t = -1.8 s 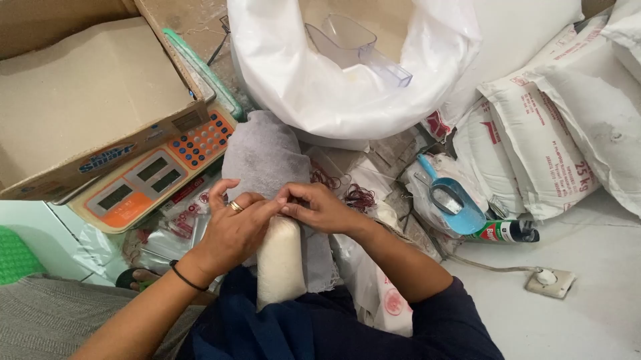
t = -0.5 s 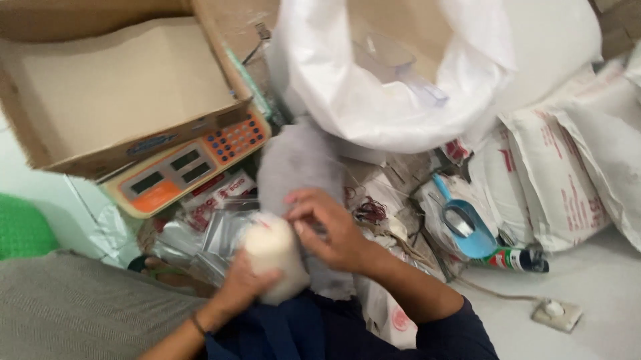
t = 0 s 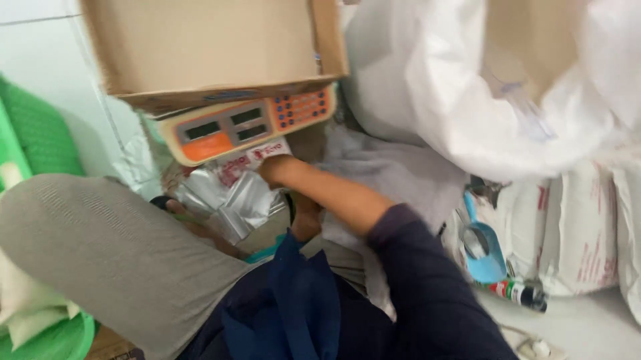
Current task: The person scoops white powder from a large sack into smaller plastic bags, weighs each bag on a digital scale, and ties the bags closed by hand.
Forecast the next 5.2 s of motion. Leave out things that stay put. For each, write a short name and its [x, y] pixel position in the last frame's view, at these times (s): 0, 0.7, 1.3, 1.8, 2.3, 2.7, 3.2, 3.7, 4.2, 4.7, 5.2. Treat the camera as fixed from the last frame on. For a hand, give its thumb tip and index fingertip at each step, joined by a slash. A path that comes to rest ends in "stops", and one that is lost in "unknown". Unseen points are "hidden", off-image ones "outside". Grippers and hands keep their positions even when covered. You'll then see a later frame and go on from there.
small clear plastic bag for powder: hidden [260, 190] [403, 170] [368, 141] [337, 131] [363, 144] [305, 122] [400, 41] [478, 34] [529, 29] [509, 26]
clear plastic scoop: [513, 98] [513, 98] [513, 98] [513, 98] [513, 98] [513, 98] [480, 57] [468, 65] [611, 50] [530, 56] [480, 60]
right hand: [266, 172]/[265, 172] [284, 171]/[292, 170] [488, 128]/[483, 128] [467, 144]/[486, 136] [343, 172]/[354, 150] [396, 147]/[409, 162] [503, 84]/[490, 80] [472, 86]/[464, 73] outside/[627, 78] outside/[620, 5] [504, 69]/[507, 74]

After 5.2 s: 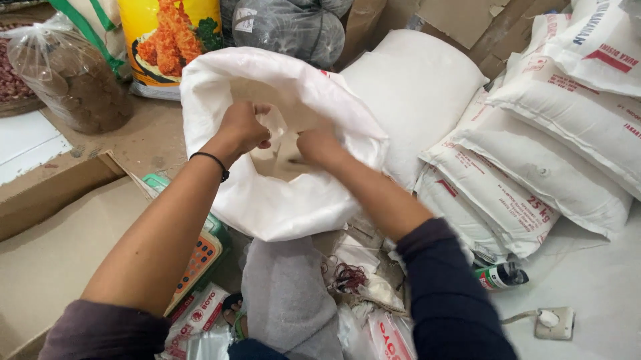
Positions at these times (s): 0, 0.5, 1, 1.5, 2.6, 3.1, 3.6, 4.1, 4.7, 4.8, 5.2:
small clear plastic bag for powder: [268, 137] [268, 140] [271, 129] [259, 137] [303, 86] [161, 161] [128, 221] [128, 217] [137, 211] stops
clear plastic scoop: [290, 152] [311, 109] [289, 118] [302, 155] [302, 155] [302, 155] [302, 155] [300, 148] [290, 145] [290, 147] [190, 149]
left hand: [262, 133]/[263, 110] [262, 133]/[262, 108] [263, 136]/[260, 110] [249, 134]/[249, 110] [303, 151]/[286, 119] [61, 205]/[79, 186] [75, 249]/[89, 230] [114, 186]/[107, 177] [122, 210]/[118, 199] [121, 214]/[119, 196] outside
right hand: [308, 148]/[314, 148] [348, 123]/[341, 118] [314, 114]/[319, 117] [278, 143]/[268, 131] [304, 43]/[315, 60] [160, 107]/[166, 115] [137, 205]/[147, 204] [318, 160]/[311, 141] [316, 156]/[314, 151] [319, 153]/[316, 151] [235, 136]/[245, 146]

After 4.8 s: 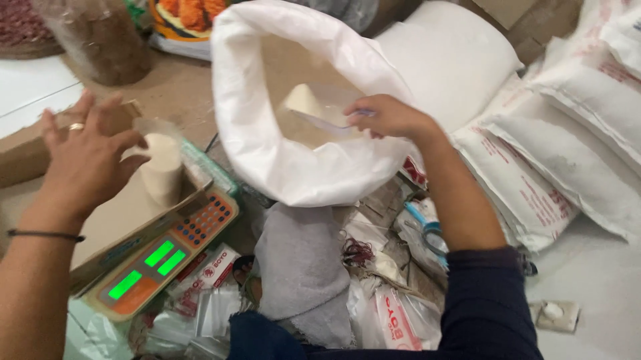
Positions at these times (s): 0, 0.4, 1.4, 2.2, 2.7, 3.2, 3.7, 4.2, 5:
clear plastic scoop: [320, 110] [216, 101] [155, 114] [134, 116] [139, 120] [130, 118] [124, 127] [108, 138] [228, 110]
left hand: [146, 163]/[145, 145] outside outside outside outside outside outside outside outside
right hand: [349, 120]/[345, 118] [269, 90]/[278, 103] [225, 80]/[231, 84] [217, 73]/[232, 81] [225, 80]/[233, 86] [231, 73]/[227, 82] [237, 81]/[231, 86] [236, 88]/[234, 103] [325, 81]/[318, 91]

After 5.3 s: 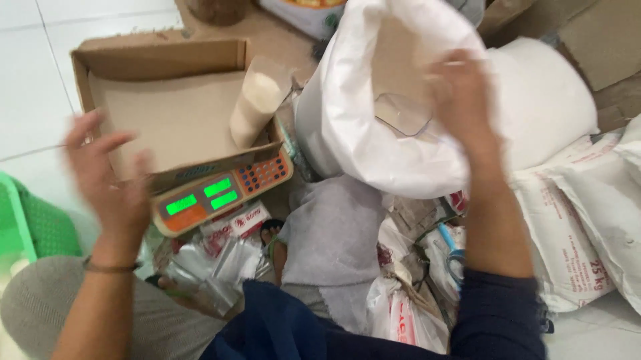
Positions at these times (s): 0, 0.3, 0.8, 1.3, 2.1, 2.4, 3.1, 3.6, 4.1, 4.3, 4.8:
small clear plastic bag for powder: [257, 103] [256, 111] [230, 106] [293, 96] [328, 199] [330, 193] [344, 203] [352, 209] [351, 206] [343, 216] [332, 208]
left hand: [136, 150]/[127, 134] [262, 70]/[234, 45] [204, 77]/[204, 83] [239, 130]/[284, 142] [307, 186]/[302, 147] [341, 219]/[311, 144] [337, 200]/[323, 189] [356, 194]/[354, 184] [346, 208]/[348, 161] [342, 206]/[352, 180] [335, 206]/[337, 203]
right hand: [432, 83]/[422, 74] [274, 109]/[273, 85] [245, 102]/[247, 106] [304, 80]/[312, 91] [358, 198]/[353, 207] [366, 196]/[362, 204] [364, 188]/[365, 192] [358, 196]/[357, 191] [357, 197]/[356, 199] [359, 202]/[354, 204] [356, 218]/[353, 211]

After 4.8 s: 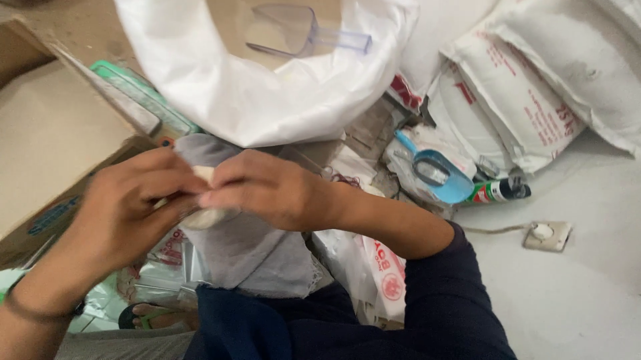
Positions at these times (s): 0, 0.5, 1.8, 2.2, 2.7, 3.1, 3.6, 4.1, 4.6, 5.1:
small clear plastic bag for powder: [205, 202] [200, 194] [215, 208] [229, 215] [214, 194] [314, 257] [269, 207] [237, 214] [198, 255] [245, 257]
red rubber band: hidden hidden [299, 178] hidden hidden hidden hidden hidden [160, 144] [219, 200]
left hand: [205, 200]/[206, 196] [169, 207]/[191, 198] [197, 206]/[203, 207] [213, 214]/[229, 217] [189, 169]/[193, 172] [252, 195]/[256, 196] [181, 154]/[175, 157] [151, 139]/[140, 144] [137, 154]/[133, 154] [215, 204]/[210, 204]
right hand: [228, 209]/[215, 204] [284, 183]/[285, 180] [298, 176]/[301, 172] [226, 174]/[203, 161] [251, 132]/[246, 126] [220, 164]/[228, 172] [168, 166]/[172, 158] [176, 145]/[178, 146] [175, 149]/[179, 156] [218, 197]/[215, 199]

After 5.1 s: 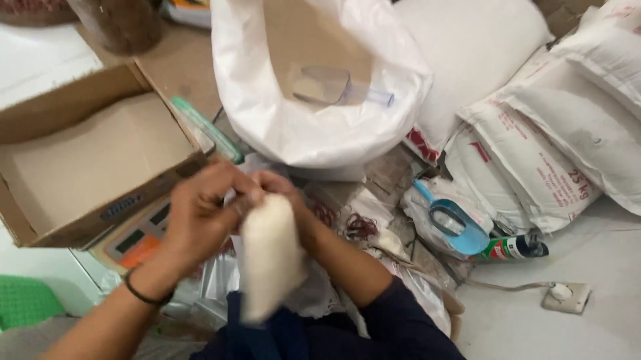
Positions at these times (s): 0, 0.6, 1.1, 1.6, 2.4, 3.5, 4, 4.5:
small clear plastic bag for powder: [270, 252] [283, 284] [283, 285] [282, 291] [283, 284] stops
red rubber band: [256, 203] [280, 249] [274, 252] [279, 254] [282, 247] stops
left hand: [257, 198]/[255, 197] [281, 247]/[274, 239] [267, 256]/[262, 259] [279, 266]/[276, 261] [274, 251]/[273, 256] [284, 251]/[280, 247] [278, 255]/[274, 253] [276, 252]/[273, 254]
right hand: [254, 203]/[252, 204] [289, 249]/[283, 248] [291, 254]/[284, 256] [285, 259]/[276, 257] [286, 244]/[283, 243] [284, 242]/[279, 237] [285, 247]/[287, 246] [282, 243]/[282, 244]

